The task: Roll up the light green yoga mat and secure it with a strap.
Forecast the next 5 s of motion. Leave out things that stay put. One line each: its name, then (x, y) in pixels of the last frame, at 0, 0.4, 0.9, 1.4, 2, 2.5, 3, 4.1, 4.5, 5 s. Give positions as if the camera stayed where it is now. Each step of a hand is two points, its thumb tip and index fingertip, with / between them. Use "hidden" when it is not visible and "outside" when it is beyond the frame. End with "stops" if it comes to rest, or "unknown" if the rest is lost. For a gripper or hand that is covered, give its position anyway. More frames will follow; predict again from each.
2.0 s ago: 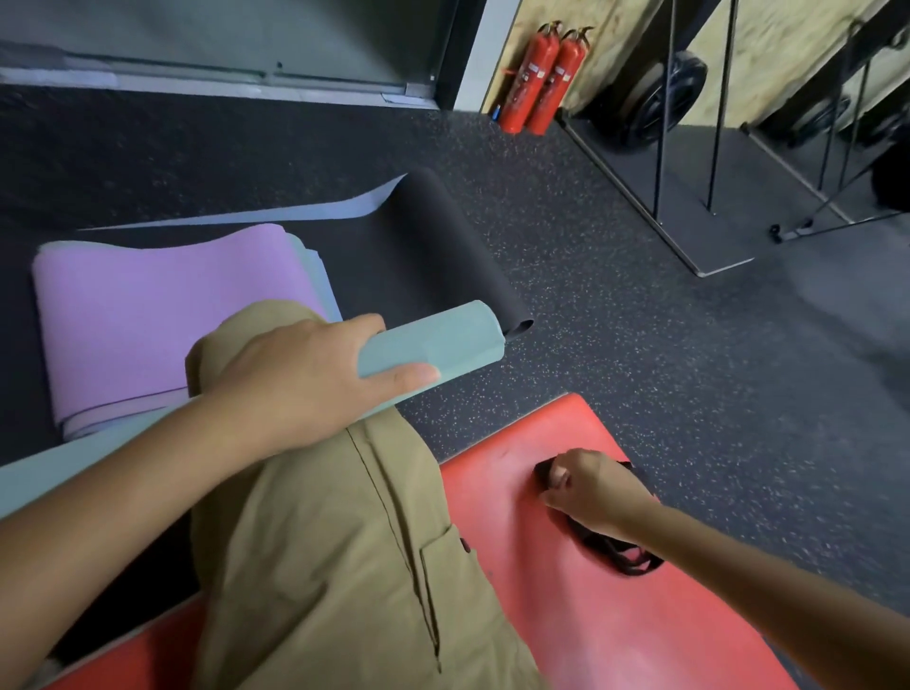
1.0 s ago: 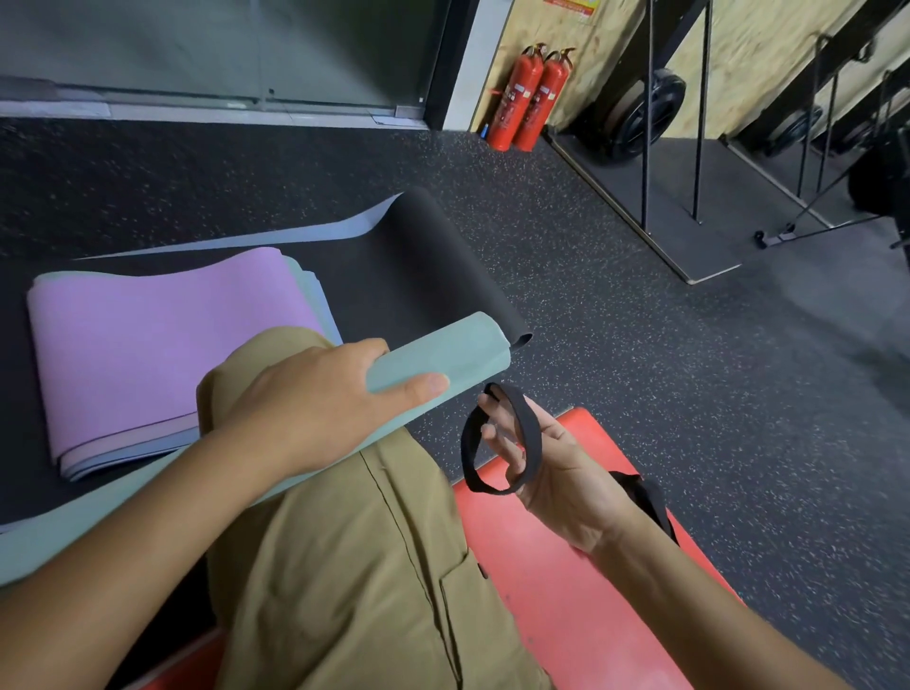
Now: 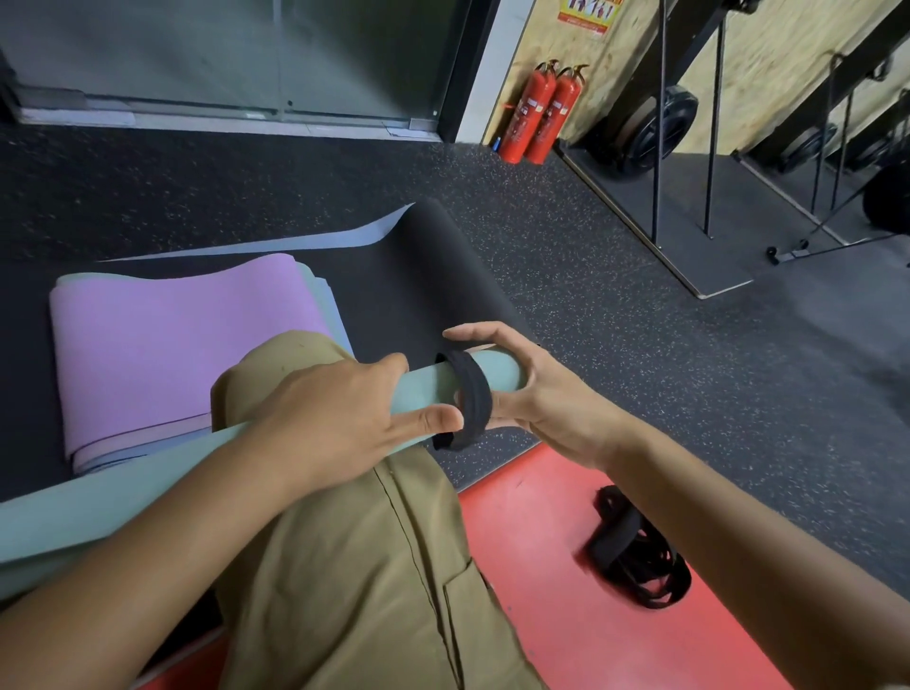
rolled light green yoga mat: (213, 455) (271, 486) (259, 475) (273, 504) (216, 530) hidden hidden outside outside outside
black loop strap: (471, 396) (444, 407) (423, 423) (400, 401) (326, 339) outside hidden outside outside outside
left hand: (458, 417)/(393, 389) (466, 380)/(426, 333) (470, 402)/(435, 387) (448, 428)/(405, 345) (304, 449)/(264, 334) outside unknown
right hand: (458, 405)/(447, 339) (450, 385)/(448, 351) (481, 364)/(472, 340) (490, 337)/(463, 322) (420, 347)/(420, 285) (42, 248)/(66, 219) outside outside outside outside

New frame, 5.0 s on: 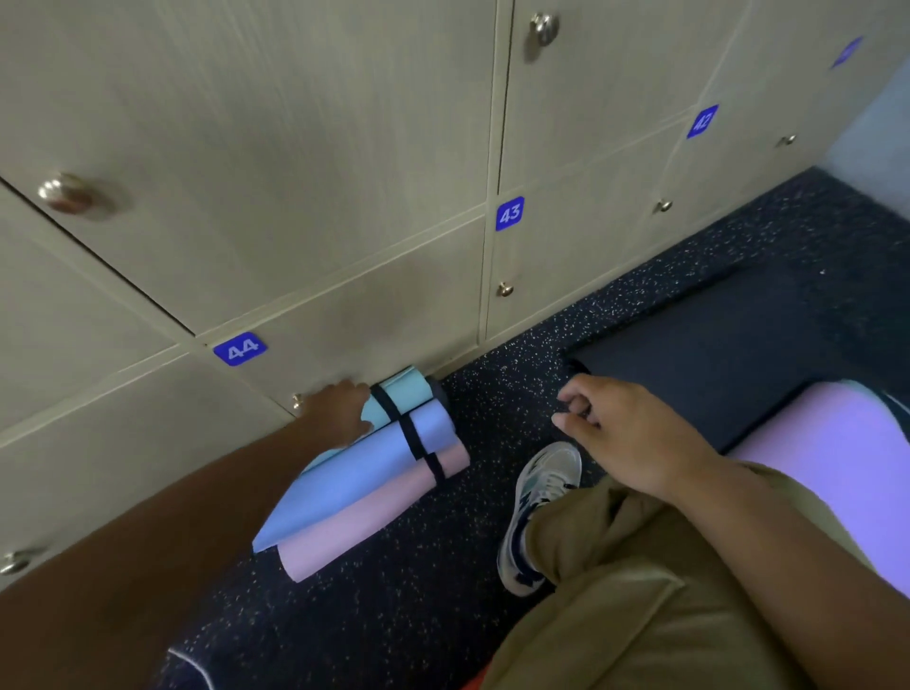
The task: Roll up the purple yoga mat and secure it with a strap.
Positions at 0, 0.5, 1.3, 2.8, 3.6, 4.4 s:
rolled light green yoga mat: (341, 441) (368, 536) stops
purple yoga mat: (846, 455) (846, 455) (846, 455) outside outside outside
left hand: (369, 426)/(360, 399) (539, 349)/(535, 327) (864, 488)/(841, 457) (759, 502)/(707, 451) (816, 469)/(777, 444) outside
right hand: (554, 412)/(556, 397) (878, 375)/(871, 346) outside outside outside outside

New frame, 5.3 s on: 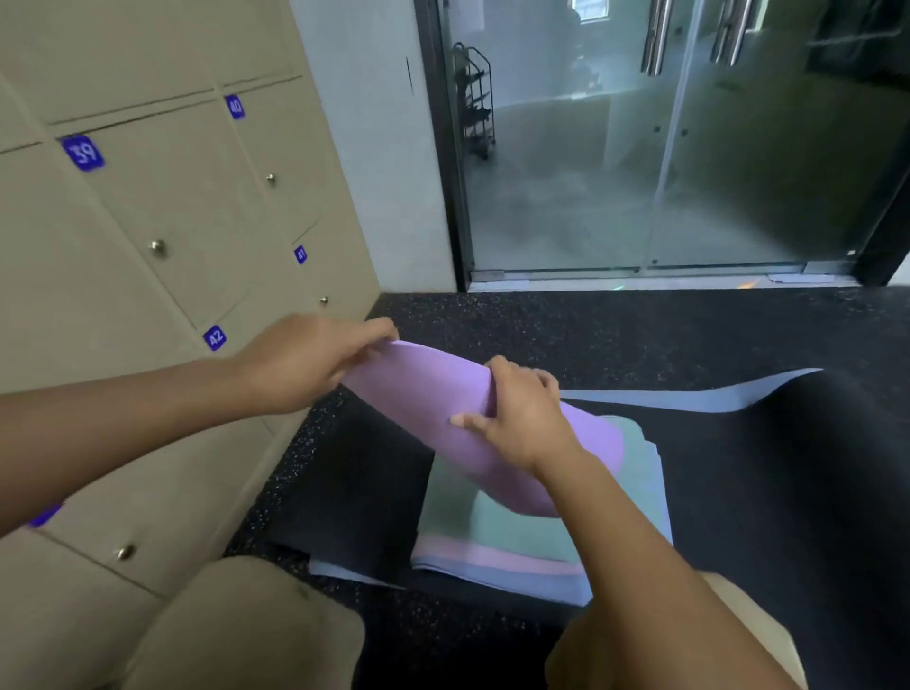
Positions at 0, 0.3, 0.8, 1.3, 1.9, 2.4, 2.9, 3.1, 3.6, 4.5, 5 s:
purple yoga mat: (455, 413) (343, 495) outside outside outside outside outside outside outside outside outside
left hand: (352, 355)/(382, 346) (232, 411)/(260, 406) outside/(20, 682) outside unknown
right hand: (451, 416)/(483, 386) (402, 465)/(457, 448) (317, 639)/(378, 626) outside unknown

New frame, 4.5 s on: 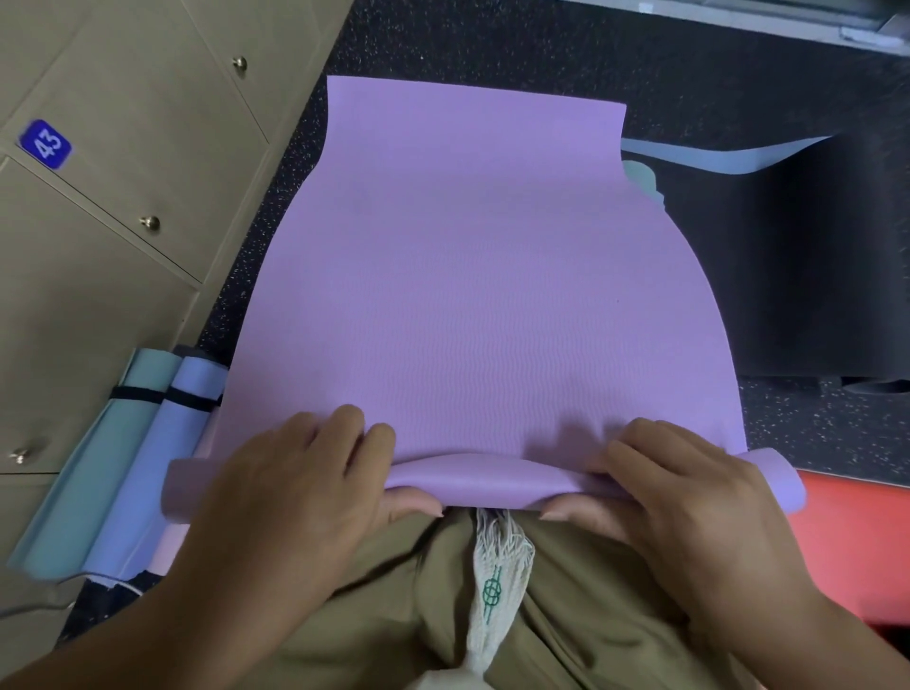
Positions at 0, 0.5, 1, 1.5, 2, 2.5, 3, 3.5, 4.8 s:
purple yoga mat: (479, 313) (481, 306) (482, 296) (486, 293) (489, 283) (483, 271) (485, 266) (480, 251) (480, 226)
left hand: (432, 474)/(339, 474) (443, 454)/(326, 434) (440, 442)/(349, 425) (435, 469)/(384, 421) (436, 403)/(388, 399) (433, 419)/(394, 381) (435, 378)/(398, 367) (430, 320)/(407, 334) (466, 318)/(428, 291)
right hand: (551, 489)/(619, 492) (541, 463)/(628, 452) (550, 436)/(590, 424) (551, 441)/(587, 425) (555, 422)/(591, 412) (550, 397)/(577, 387) (563, 389)/(588, 375) (550, 339)/(570, 346) (551, 279)/(558, 291)

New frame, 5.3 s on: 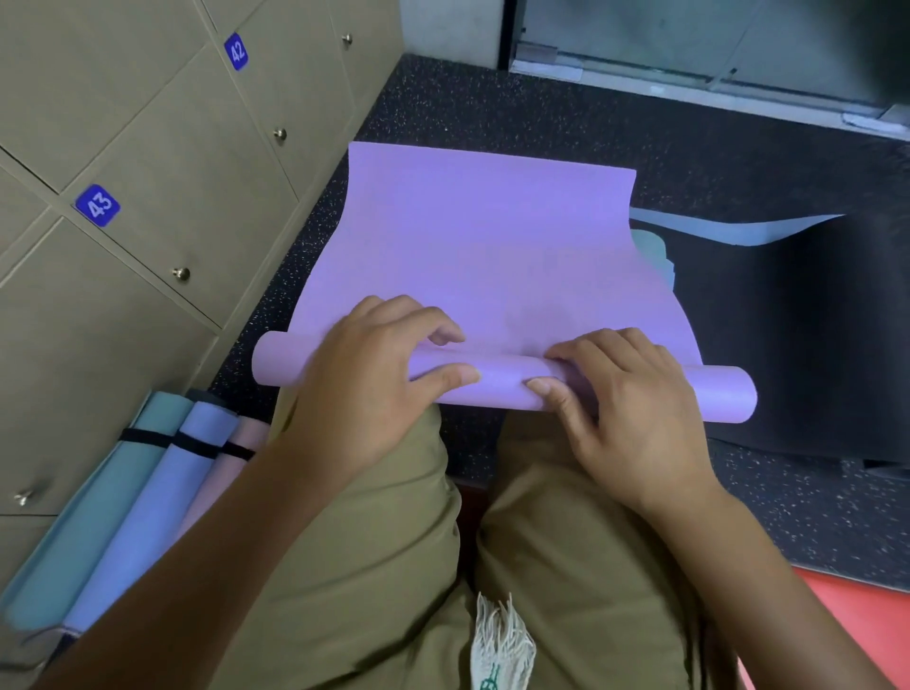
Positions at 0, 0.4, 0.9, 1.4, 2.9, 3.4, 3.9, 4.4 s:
purple yoga mat: (495, 306) (496, 304) (496, 289) (492, 281) (501, 257) (504, 254) (535, 249) (522, 471)
left hand: (475, 364)/(459, 345) (470, 373)/(455, 333) (477, 319)/(473, 309) (478, 346)/(456, 299) (492, 242)/(463, 258) (483, 297)/(441, 238) (503, 302)/(452, 222) (489, 600)/(449, 471)
right hand: (543, 372)/(558, 363) (539, 336)/(546, 347) (550, 349)/(561, 323) (547, 307)/(551, 311) (538, 280)/(566, 264) (526, 273)/(573, 260) (568, 302)/(632, 240) (558, 585)/(652, 503)

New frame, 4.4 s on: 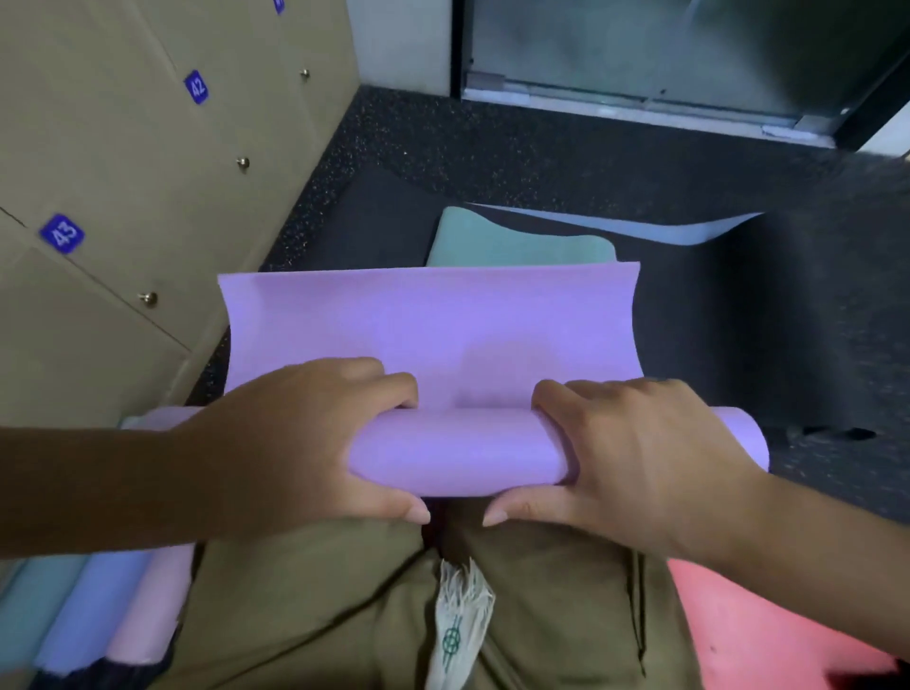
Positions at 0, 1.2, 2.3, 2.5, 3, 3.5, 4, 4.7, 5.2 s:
purple yoga mat: (458, 420) (447, 460) (452, 417) (461, 408) (461, 378) (461, 365) (460, 338) (467, 306) (473, 294)
left hand: (430, 522)/(398, 431) (439, 548)/(427, 482) (400, 472)/(423, 400) (411, 451)/(433, 385) (420, 450)/(437, 386) (432, 418)/(440, 336) (457, 380)/(436, 303) (472, 351)/(438, 290) (475, 340)/(458, 279)
right hand: (487, 505)/(571, 441) (470, 535)/(489, 482) (496, 427)/(499, 400) (517, 452)/(513, 405) (514, 384)/(502, 359) (523, 387)/(520, 344) (496, 352)/(514, 309) (528, 304)/(548, 275) (570, 297)/(583, 251)

